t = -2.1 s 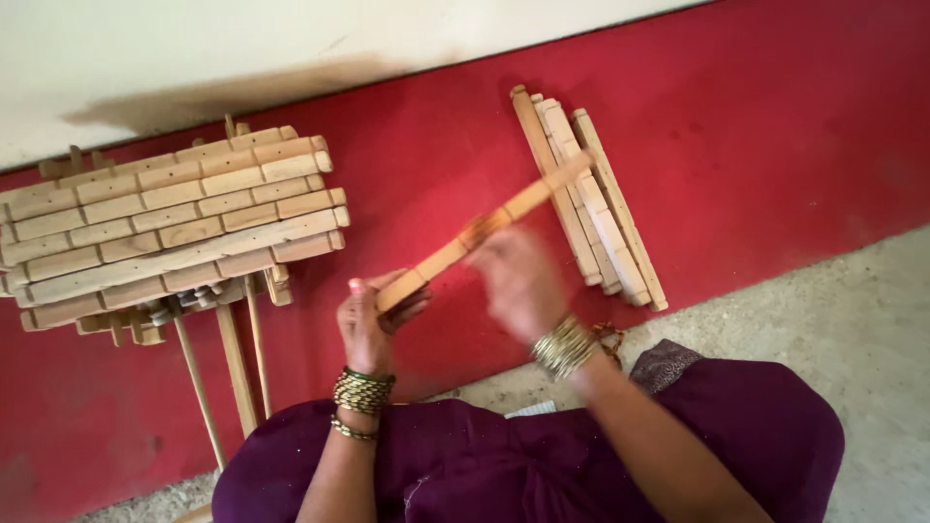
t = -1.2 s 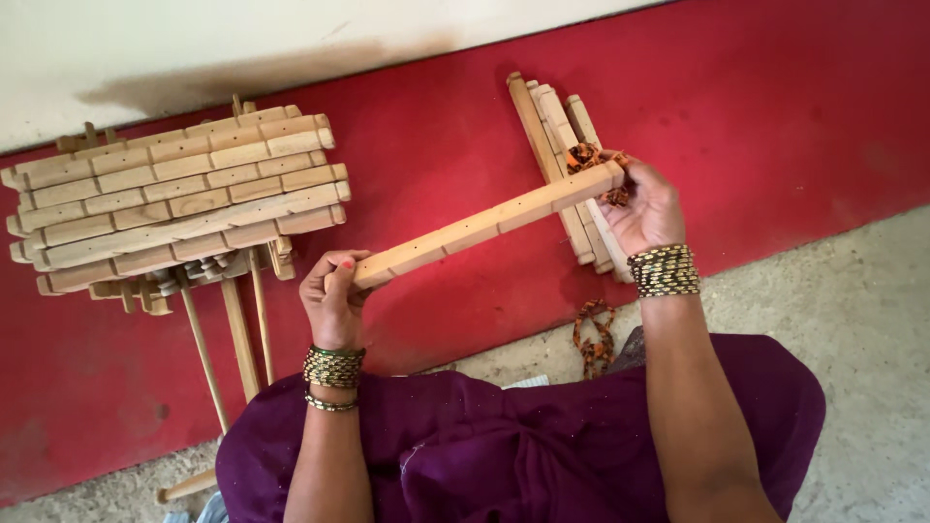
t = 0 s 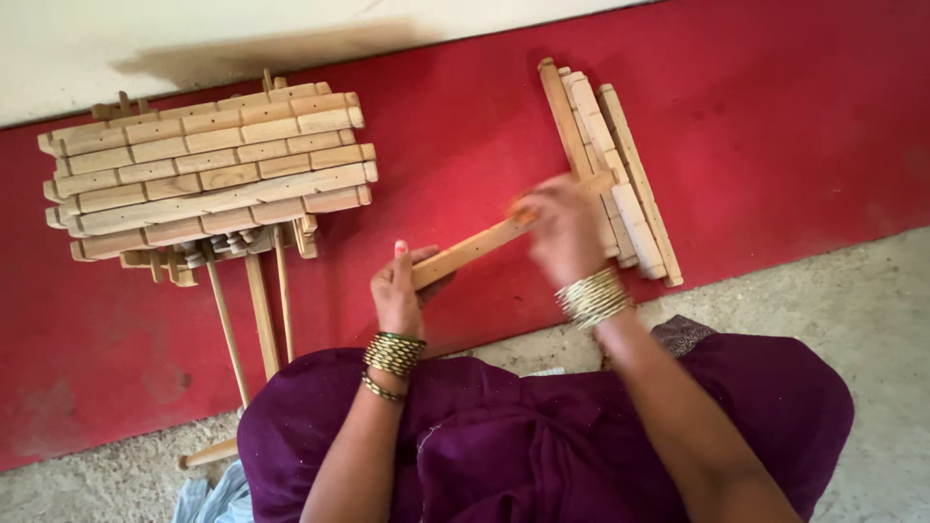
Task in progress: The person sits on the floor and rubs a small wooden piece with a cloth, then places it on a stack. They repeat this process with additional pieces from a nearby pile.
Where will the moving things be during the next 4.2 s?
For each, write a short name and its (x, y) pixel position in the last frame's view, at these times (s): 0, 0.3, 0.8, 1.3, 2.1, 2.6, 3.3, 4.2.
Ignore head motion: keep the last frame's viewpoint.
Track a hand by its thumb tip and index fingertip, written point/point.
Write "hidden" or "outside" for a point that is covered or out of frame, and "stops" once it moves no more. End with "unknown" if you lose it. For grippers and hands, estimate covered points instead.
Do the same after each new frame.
tan grooved wooden slat: (509, 230) (511, 221) (499, 214) (504, 232) (491, 249) (480, 232) (477, 235) (468, 245)
orange and black patterned rag: (523, 215) (443, 258) (521, 193) (608, 174) (431, 261) (557, 205) (549, 202) (377, 266)
left hand: (399, 246)/(434, 255) (389, 254)/(432, 259) (376, 257)/(422, 260) (377, 255)/(421, 262) (378, 251)/(408, 252) (364, 247)/(395, 249) (371, 245)/(397, 247) (354, 242)/(379, 234)
right hand: (527, 212)/(516, 205) (461, 285)/(450, 277) (525, 221)/(512, 211) (609, 167)/(610, 158) (445, 269)/(431, 244) (557, 216)/(551, 200) (552, 199)/(546, 194) (401, 290)/(379, 271)

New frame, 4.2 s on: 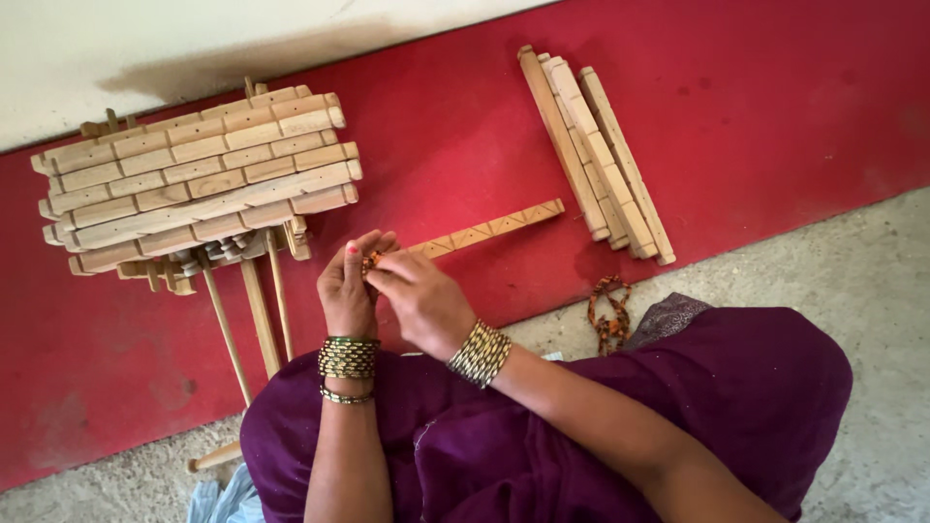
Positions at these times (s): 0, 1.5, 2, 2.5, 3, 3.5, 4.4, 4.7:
tan grooved wooden slat: (462, 238) (459, 232) (463, 230) (470, 229) (466, 232) (422, 240) (618, 132) (614, 120)
orange and black patterned rag: (372, 264) (526, 204) (405, 235) (553, 198) (405, 230) (491, 232) (630, 155) (634, 156)
left hand: (348, 243)/(373, 233) (353, 241)/(358, 225) (340, 243)/(367, 224) (370, 239)/(367, 229) (383, 248)/(378, 220) (328, 240)/(332, 221) (320, 239)/(341, 215) (327, 231)/(337, 205)
right hand: (397, 287)/(373, 269) (538, 201)/(529, 192) (419, 254)/(401, 246) (564, 199)/(557, 193) (426, 253)/(409, 243) (496, 236)/(485, 213) (629, 159)/(641, 141) (628, 151)/(637, 148)

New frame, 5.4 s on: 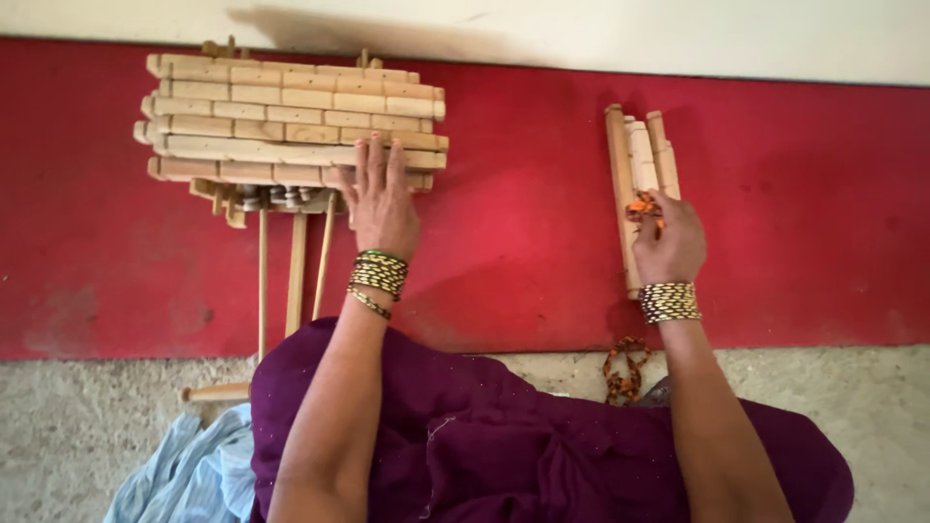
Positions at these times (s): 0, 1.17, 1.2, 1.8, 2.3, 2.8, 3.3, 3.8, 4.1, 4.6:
pale grooved wooden slat: (298, 153) (297, 158) (302, 159) (476, 270) (486, 250) (514, 296) (519, 292) (529, 284) (532, 303) (557, 305)
orange and black patterned rag: (644, 211) (616, 216) (615, 215) (556, 254) (611, 250) (610, 231) (525, 248) (492, 256) (579, 228) (522, 254)
left hand: (398, 189)/(395, 138) (381, 176)/(399, 157) (384, 173)/(401, 155) (518, 266)/(535, 252) (356, 220)/(350, 214) (423, 278)/(442, 260) (432, 271)/(459, 272) (409, 276)/(435, 261) (373, 283)/(415, 257) (382, 287)/(420, 265)
right hand: (649, 215)/(652, 194) (623, 221)/(625, 197) (621, 219)/(625, 197) (545, 258)/(538, 242) (605, 239)/(598, 232) (622, 203)/(606, 209) (524, 246)/(516, 240) (504, 254)/(487, 243) (585, 224)/(575, 221) (526, 246)/(522, 247)

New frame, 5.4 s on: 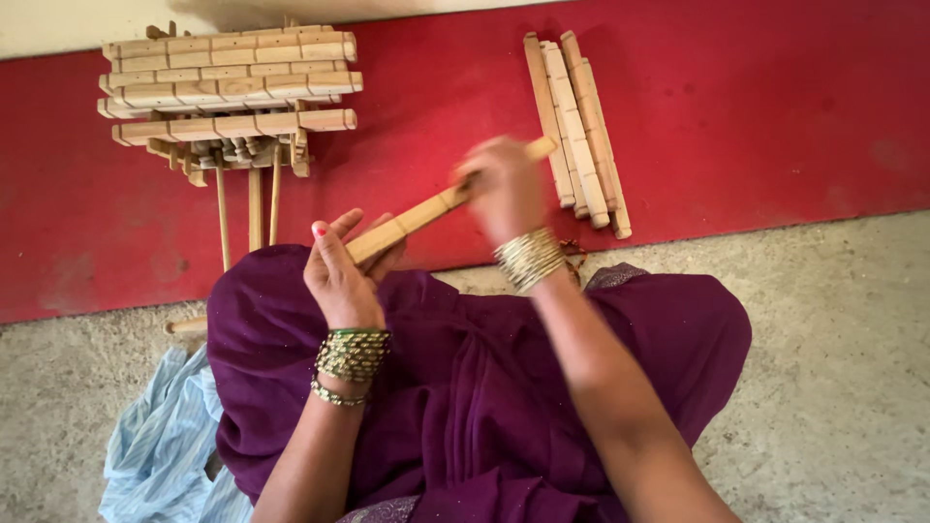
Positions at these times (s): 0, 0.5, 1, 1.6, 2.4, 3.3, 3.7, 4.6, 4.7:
pale grooved wooden slat: (448, 200) (452, 195) (451, 210) (453, 207) (456, 205) (452, 203) (451, 200) (449, 203) (439, 172)
orange and black patterned rag: (465, 185) (378, 241) (546, 150) (535, 158) (548, 147) (567, 136) (568, 141) (538, 141) (468, 167)
left hand: (314, 230)/(358, 216) (333, 215)/(372, 213) (300, 224)/(347, 210) (334, 219)/(372, 222) (322, 236)/(368, 226) (311, 238)/(353, 225) (310, 235)/(355, 239) (318, 241)/(350, 212) (325, 230)/(355, 201)
right hand: (464, 165)/(462, 174) (397, 238)/(385, 232) (554, 137)/(550, 137) (550, 138)/(545, 127) (543, 125)/(539, 128) (569, 128)/(564, 118) (578, 137)/(565, 122) (530, 137)/(522, 124) (475, 160)/(457, 147)

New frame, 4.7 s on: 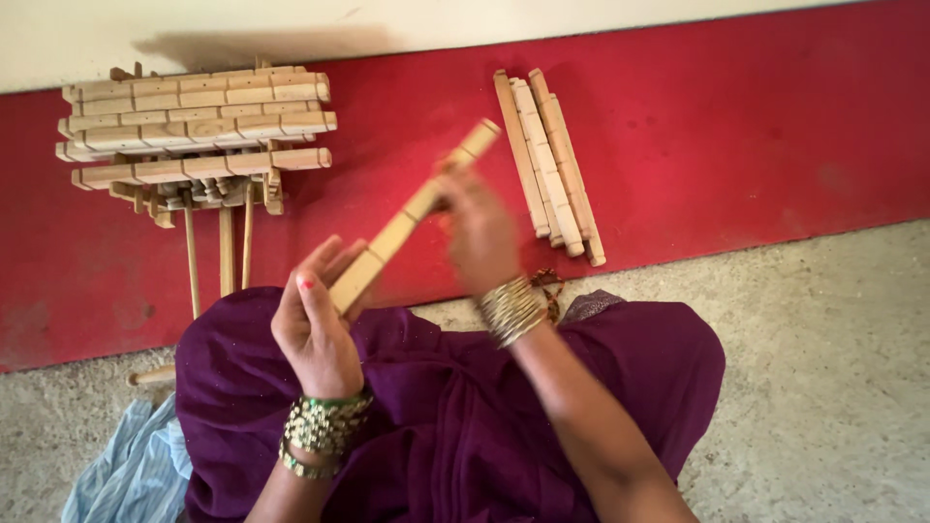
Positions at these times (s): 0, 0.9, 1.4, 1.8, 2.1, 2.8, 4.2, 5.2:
pale grooved wooden slat: (417, 209) (418, 209) (418, 233) (379, 213) (398, 226) (411, 250) (422, 228) (413, 224)
orange and black patterned rag: (445, 200) (474, 201) (487, 201) (502, 207) (475, 212) (479, 185) (440, 197) (354, 265)
left hand: (302, 273)/(331, 240) (310, 255)/(330, 221) (308, 266)/(319, 234) (283, 264)/(293, 233) (302, 263)/(316, 234) (308, 281)/(326, 251) (326, 257)/(358, 244) (304, 257)/(340, 237)
right hand: (451, 194)/(433, 182) (382, 269)/(365, 260) (501, 183)/(492, 179) (485, 241)/(481, 216) (477, 211)/(471, 210) (466, 191)/(457, 188) (440, 225)/(423, 228) (369, 301)/(349, 289)

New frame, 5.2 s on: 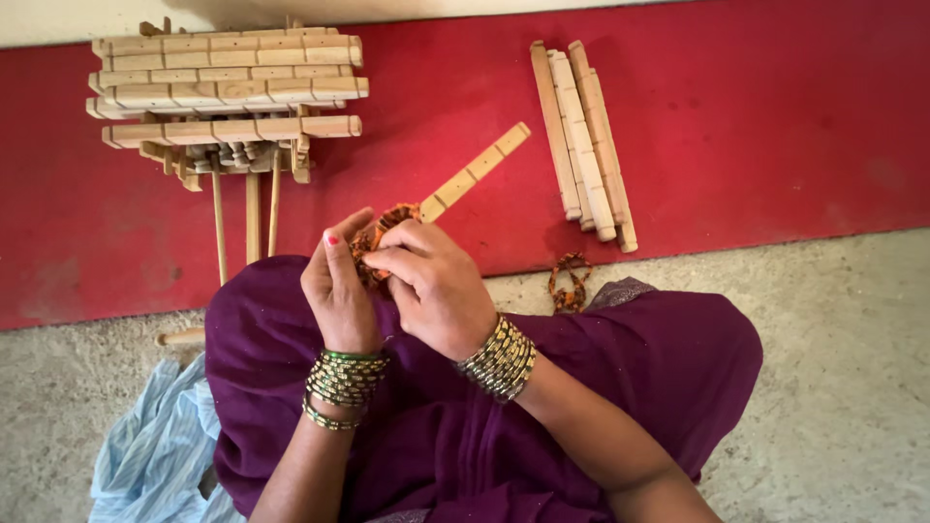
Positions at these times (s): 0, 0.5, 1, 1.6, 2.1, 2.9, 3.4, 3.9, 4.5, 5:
pale grooved wooden slat: (442, 199) (449, 224) (427, 202) (428, 201) (461, 233) (478, 198) (497, 177) (497, 197) (474, 198) (460, 199)
orange and black patterned rag: (382, 238) (500, 173) (420, 192) (394, 224) (550, 173) (594, 151) (456, 186) (571, 165) (530, 157) (407, 211)
left hand: (331, 228)/(367, 209) (346, 245)/(381, 225) (299, 253)/(340, 228) (328, 227)/(359, 202) (336, 245)/(373, 222) (361, 220)/(400, 220) (416, 177)/(448, 187) (421, 192)/(446, 186) (345, 214)/(400, 205) (343, 219)/(390, 211)
right hand: (395, 275)/(376, 262) (484, 183)/(480, 180) (418, 225)/(403, 212) (393, 265)/(384, 243) (558, 167)/(552, 155) (604, 156)/(599, 132) (474, 191)/(454, 179) (576, 155)/(568, 152) (528, 158)/(530, 150) (431, 228)/(410, 219)

